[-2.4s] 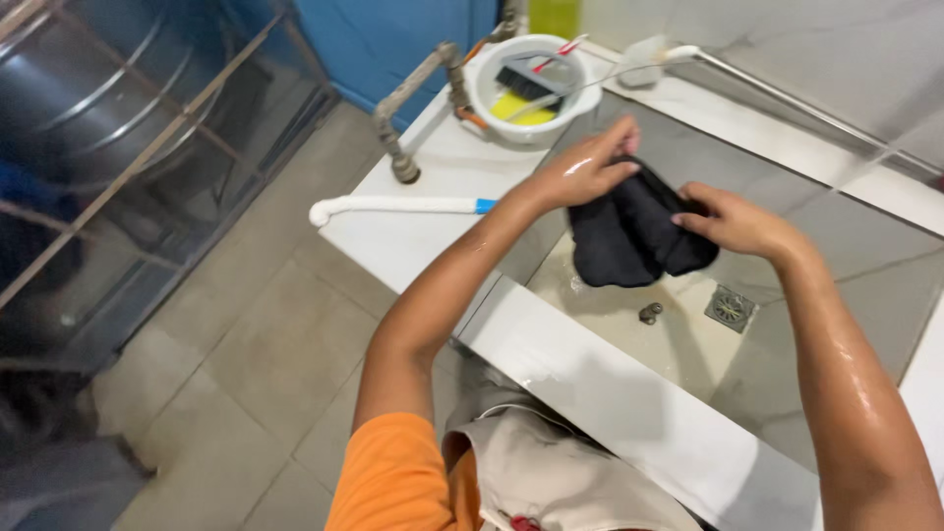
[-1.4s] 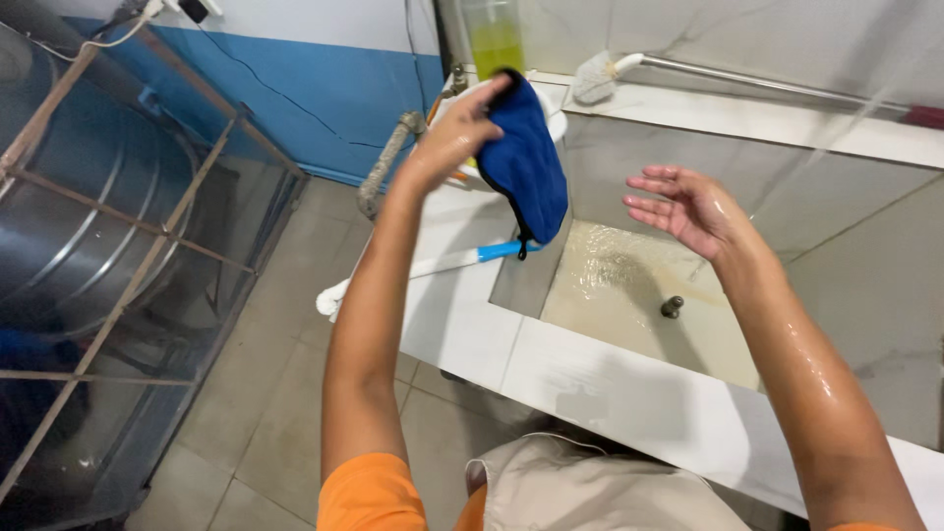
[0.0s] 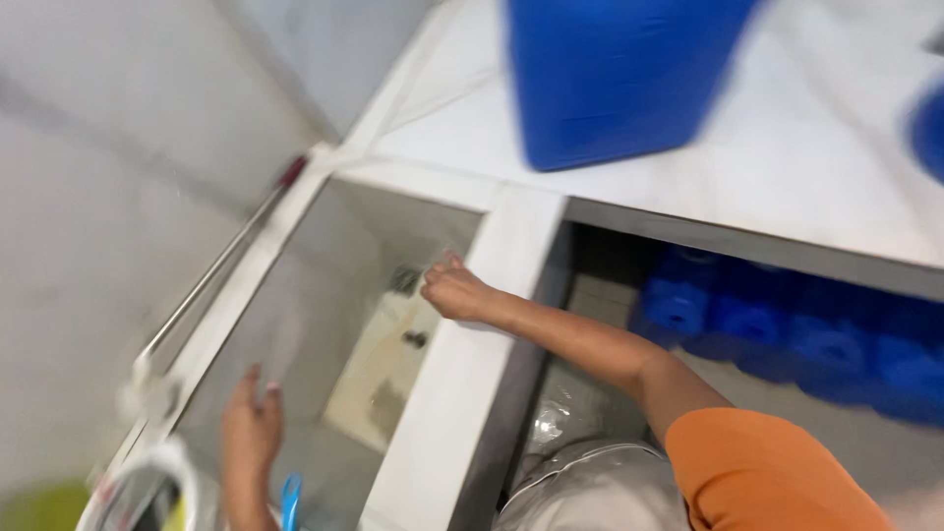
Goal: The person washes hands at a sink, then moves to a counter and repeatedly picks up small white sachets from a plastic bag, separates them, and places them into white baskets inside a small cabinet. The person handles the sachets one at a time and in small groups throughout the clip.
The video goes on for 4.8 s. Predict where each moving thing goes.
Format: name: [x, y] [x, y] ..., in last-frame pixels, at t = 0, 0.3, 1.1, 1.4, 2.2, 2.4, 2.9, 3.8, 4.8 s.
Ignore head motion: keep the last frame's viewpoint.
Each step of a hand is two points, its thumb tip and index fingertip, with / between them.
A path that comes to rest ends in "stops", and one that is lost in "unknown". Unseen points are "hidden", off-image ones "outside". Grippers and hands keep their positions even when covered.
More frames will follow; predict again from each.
left hand: [272, 386]/[253, 366] [594, 231]/[588, 212] outside outside outside outside outside outside outside
right hand: [441, 293]/[436, 297] [723, 236]/[716, 222] outside outside outside outside outside outside outside

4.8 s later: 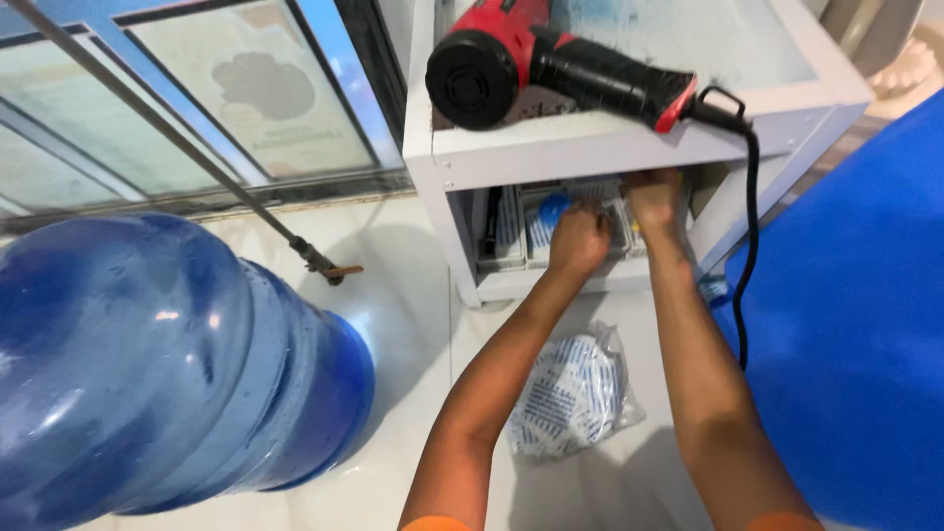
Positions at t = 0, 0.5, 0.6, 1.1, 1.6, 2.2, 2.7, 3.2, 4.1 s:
clear plastic bag of sachets: [572, 394] [572, 394] [572, 394] [572, 394] [572, 394] [572, 394] [572, 394] [572, 394] [549, 343]
yellow packet: [634, 227] [640, 215] [639, 218] [532, 221] [519, 220] hidden hidden [609, 182] [609, 182]
left hand: [607, 204]/[596, 196] [642, 207]/[616, 204] [625, 204]/[616, 210] [515, 209]/[512, 212] [507, 235]/[495, 194] [503, 176]/[501, 166] [533, 168]/[531, 163] [544, 282]/[550, 256] [509, 373]/[511, 369]
right hand: [623, 161]/[640, 142] [646, 132]/[664, 122] [646, 134]/[665, 126] [596, 170]/[616, 168] [633, 156]/[651, 124] [618, 146]/[625, 123] [600, 157]/[600, 141] [549, 215]/[542, 205] [575, 381]/[572, 348]

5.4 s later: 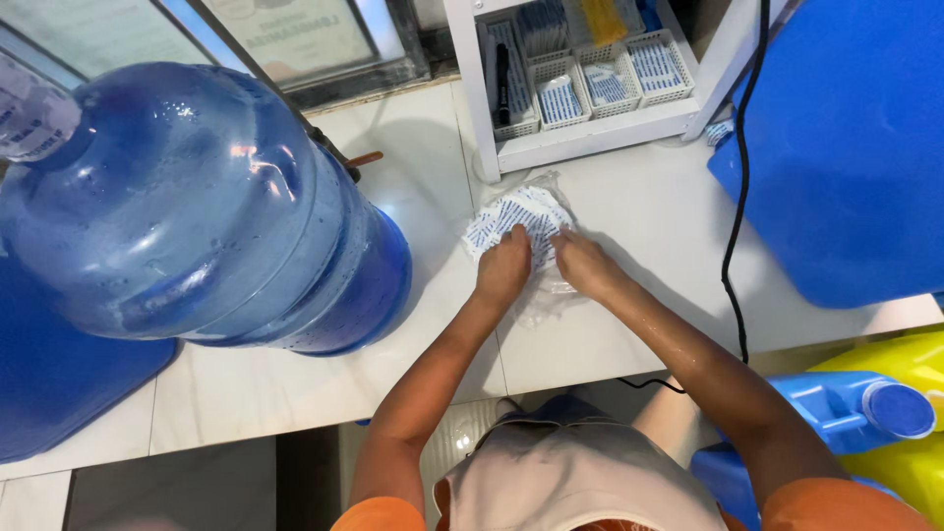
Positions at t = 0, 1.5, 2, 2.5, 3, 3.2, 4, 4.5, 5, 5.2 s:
clear plastic bag of sachets: [528, 243] [535, 264] [546, 270] stops
bunch of white sachets with blue print: hidden [517, 239] [535, 232] [539, 202] [597, 207] [602, 207] [544, 180] [544, 178] [550, 159] [544, 158]
left hand: [521, 244]/[515, 238] [516, 260]/[510, 235] [521, 245]/[505, 228] [521, 200]/[513, 186] [574, 198]/[586, 192] [588, 197]/[594, 194] [523, 183]/[527, 182] [525, 182]/[530, 172] [510, 168]/[518, 161] [532, 170]/[537, 159]
right hand: [563, 247]/[556, 232] [535, 259]/[535, 223] [553, 242]/[546, 213] [557, 198]/[555, 185] [615, 211]/[613, 198] [629, 217]/[629, 209] [568, 184]/[556, 179] [572, 176]/[563, 165] [593, 147]/[584, 144] [569, 155]/[561, 136]

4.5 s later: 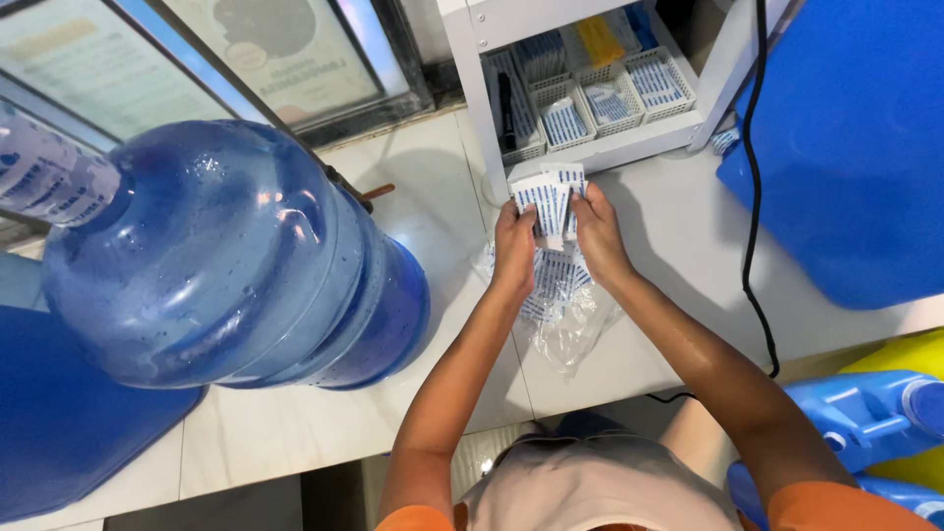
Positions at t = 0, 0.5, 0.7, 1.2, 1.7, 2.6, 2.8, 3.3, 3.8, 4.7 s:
bunch of white sachets with blue print: [549, 199] [556, 178] [550, 179] [543, 176] [554, 195] [564, 192] [566, 188] [556, 109] [567, 119] [567, 119]
left hand: [530, 205]/[534, 194] [514, 192]/[522, 184] [536, 191]/[540, 181] [543, 191]/[541, 177] [524, 188]/[526, 176] [551, 181]/[552, 180] [542, 169]/[560, 180] [479, 218]/[480, 208] [539, 282]/[540, 278] [539, 230]/[529, 219]
right hand: [577, 194]/[567, 185] [596, 165]/[586, 162] [572, 175]/[563, 156] [559, 195]/[560, 165] [571, 211]/[566, 183] [577, 210]/[567, 176] [580, 204]/[567, 178] [560, 111]/[560, 99] [564, 269]/[553, 256] [566, 224]/[573, 188]

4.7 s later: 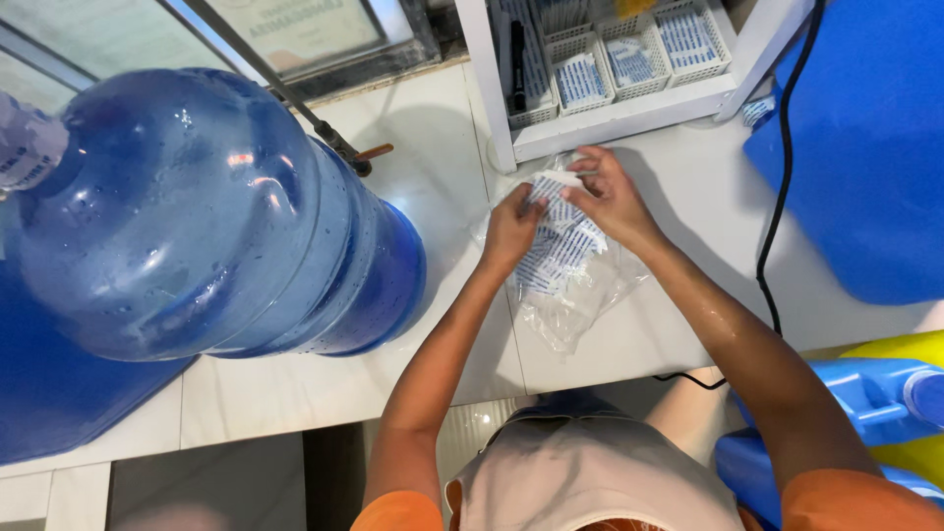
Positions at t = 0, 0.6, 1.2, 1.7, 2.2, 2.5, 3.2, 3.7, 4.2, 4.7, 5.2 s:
bunch of white sachets with blue print: [556, 196] [554, 175] [557, 158] [573, 149] [561, 159] [567, 173] [570, 172] [556, 172] [561, 169] [565, 164] [555, 163]
left hand: [542, 199]/[533, 187] [530, 187]/[536, 182] [550, 179]/[548, 158] [546, 164]/[562, 166] [544, 130]/[540, 127] [547, 129]/[545, 137] [554, 126]/[564, 136] [538, 129]/[557, 138] [537, 130]/[556, 134] [539, 124]/[547, 128] [538, 131]/[524, 139]
right hand: [571, 194]/[582, 156] [617, 159]/[608, 154] [577, 176]/[579, 144] [577, 166]/[574, 144] [563, 173]/[574, 140] [587, 153]/[569, 149] [590, 164]/[581, 144] [562, 201]/[564, 148] [576, 195]/[570, 143] [593, 178]/[585, 130] [574, 183]/[571, 145]

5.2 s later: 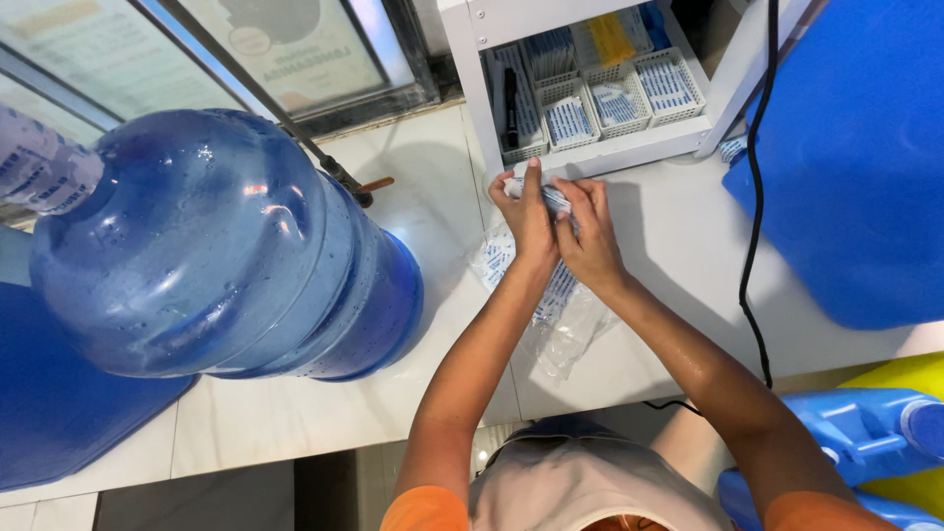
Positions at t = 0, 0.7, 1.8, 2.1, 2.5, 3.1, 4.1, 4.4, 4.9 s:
bunch of white sachets with blue print: [547, 196] [566, 192] [573, 203] [573, 207] [584, 206] [585, 189] [566, 109] [568, 127] [568, 127]
bunch of white sachets with blue print: hidden hidden hidden hidden hidden hidden hidden [547, 276] [566, 268]
left hand: [531, 167]/[518, 175] [546, 167]/[538, 172] [552, 184]/[564, 183] [552, 182]/[555, 188] [561, 210]/[567, 189] [563, 198]/[554, 173] [562, 121]/[565, 111] [529, 278]/[533, 271] [543, 276]/[536, 262]
right hand: [565, 215]/[562, 181] [584, 204]/[584, 175] [591, 212]/[582, 176] [593, 213]/[583, 181] [601, 208]/[595, 187] [597, 199]/[597, 184] [558, 291]/[556, 256] [557, 294]/[556, 265] [577, 268]/[576, 258]

